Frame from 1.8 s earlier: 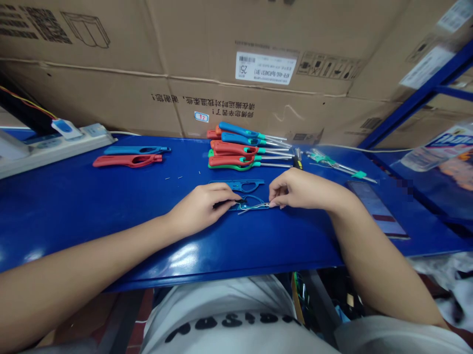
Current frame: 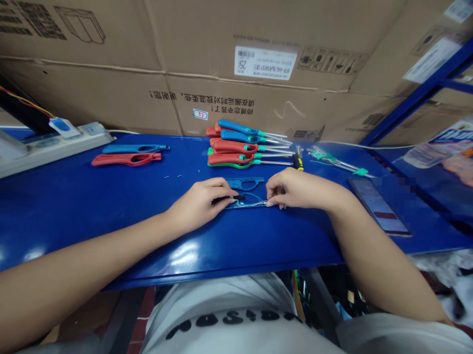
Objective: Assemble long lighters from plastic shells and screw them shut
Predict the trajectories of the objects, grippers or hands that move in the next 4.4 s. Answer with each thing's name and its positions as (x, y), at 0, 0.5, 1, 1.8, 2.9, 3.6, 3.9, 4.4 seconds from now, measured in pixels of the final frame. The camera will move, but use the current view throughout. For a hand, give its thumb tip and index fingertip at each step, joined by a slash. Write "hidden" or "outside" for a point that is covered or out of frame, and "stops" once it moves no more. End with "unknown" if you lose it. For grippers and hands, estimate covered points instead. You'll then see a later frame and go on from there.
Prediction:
left hand: (233, 199)/(242, 197) (232, 199)/(239, 197) (235, 201)/(239, 200) (234, 200)/(238, 199) (229, 210)/(235, 195) stops
right hand: (269, 206)/(274, 206) (262, 206)/(256, 204) (259, 206)/(262, 203) (261, 206)/(260, 204) (260, 207)/(265, 204) (249, 198)/(252, 202) (249, 196)/(252, 201) (323, 160)/(315, 153)

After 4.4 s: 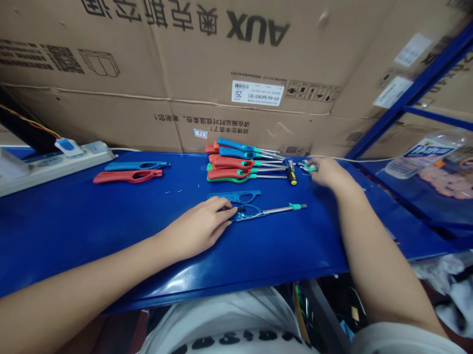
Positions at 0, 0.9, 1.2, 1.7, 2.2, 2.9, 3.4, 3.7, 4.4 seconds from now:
small green trigger: hidden hidden hidden (305, 179) (307, 188) (275, 200) (270, 197) (252, 210) (242, 214)
left hand: (229, 220)/(240, 213) (232, 223)/(245, 222) (233, 224)/(242, 223) (230, 221)/(241, 222) (226, 223)/(237, 227) (237, 226)/(234, 227) (236, 225)/(234, 225) (236, 222)/(238, 217) (235, 224)/(237, 215)
right hand: (314, 173)/(306, 166) (318, 173)/(312, 166) (318, 174)/(313, 172) (309, 184)/(302, 180) (306, 187)/(307, 186) (278, 204)/(281, 201) (276, 201)/(279, 200) (261, 210)/(260, 211) (253, 215)/(251, 220)

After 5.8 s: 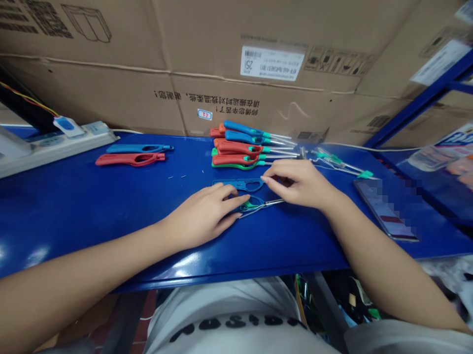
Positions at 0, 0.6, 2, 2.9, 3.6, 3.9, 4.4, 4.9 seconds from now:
blue lighter body with metal nozzle: (250, 206) (255, 205) (250, 205) (240, 203) stops
left hand: (239, 214)/(250, 200) (234, 211)/(250, 202) (234, 209)/(242, 203) (236, 194)/(241, 181) (238, 195)/(235, 193) (235, 189)/(229, 196) (232, 185)/(233, 201) (236, 189)/(232, 194)
right hand: (266, 181)/(266, 186) (336, 156)/(334, 150) unknown

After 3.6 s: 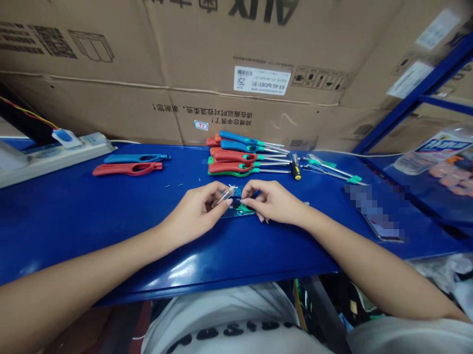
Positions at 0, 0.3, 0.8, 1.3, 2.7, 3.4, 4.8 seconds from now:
left hand: (234, 202)/(231, 200) (231, 196)/(225, 203) (228, 192)/(229, 208) (232, 196)/(228, 201) stops

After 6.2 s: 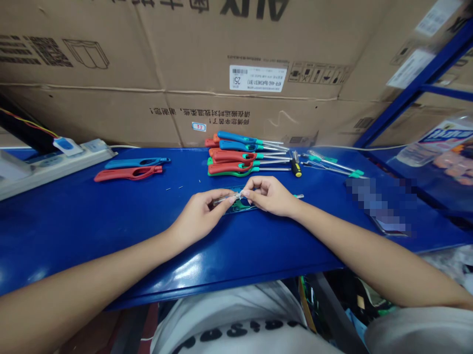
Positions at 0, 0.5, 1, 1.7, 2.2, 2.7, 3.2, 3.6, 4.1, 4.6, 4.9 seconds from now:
clear gas tank: (226, 199) (226, 197) (221, 209) (223, 210) (223, 210) (223, 209) (225, 209) hidden hidden hidden (227, 209)
left hand: (238, 200)/(240, 200) (237, 197)/(238, 196) (231, 210)/(228, 209) (225, 210)/(226, 211) (224, 210)/(226, 211) (224, 209)/(228, 210) (227, 213)/(230, 208) (234, 222)/(243, 210) (232, 219)/(243, 209) (231, 212)/(246, 207) (229, 200)/(239, 185)
right hand: (237, 198)/(247, 197) (240, 192)/(246, 195) (246, 182)/(246, 188) (243, 209)/(234, 208) (245, 210)/(234, 209) (252, 207)/(252, 208) (254, 203)/(250, 205) (258, 202)/(252, 204) (257, 202)/(251, 201) (256, 190)/(256, 188) (255, 179)/(257, 182)

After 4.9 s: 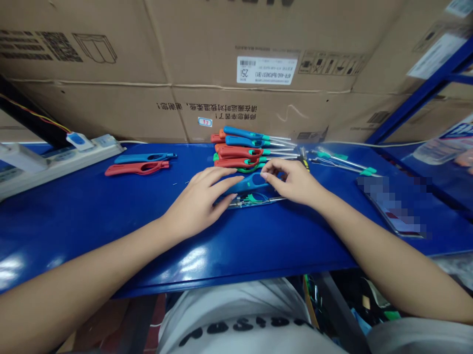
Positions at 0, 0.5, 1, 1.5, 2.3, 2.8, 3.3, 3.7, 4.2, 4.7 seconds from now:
blue lighter body with metal nozzle: (249, 203) (249, 203) (246, 205) (245, 205) (244, 199) (245, 197) (241, 197) (240, 198) (232, 186) (233, 193)
blue shell cover half: (246, 184) (243, 189) (243, 198) (243, 200) (242, 195) (242, 194) (239, 194) (239, 195) (230, 184) (230, 191)
small green trigger: (251, 198) (251, 198) hidden hidden hidden (255, 195) hidden hidden hidden (235, 194)
left hand: (235, 195)/(245, 180) (233, 200)/(239, 185) (233, 208)/(239, 195) (233, 209)/(237, 199) (237, 201)/(235, 199) (239, 205)/(242, 186) (240, 207)/(242, 196) (237, 204)/(237, 200) (226, 192)/(226, 192) (232, 197)/(221, 209)
right hand: (262, 175)/(263, 178) (254, 193)/(249, 180) (257, 204)/(251, 193) (258, 206)/(252, 195) (254, 200)/(257, 199) (258, 188)/(266, 196) (258, 193)/(248, 196) (254, 200)/(249, 191) (278, 177)/(277, 177) (257, 192)/(254, 192)

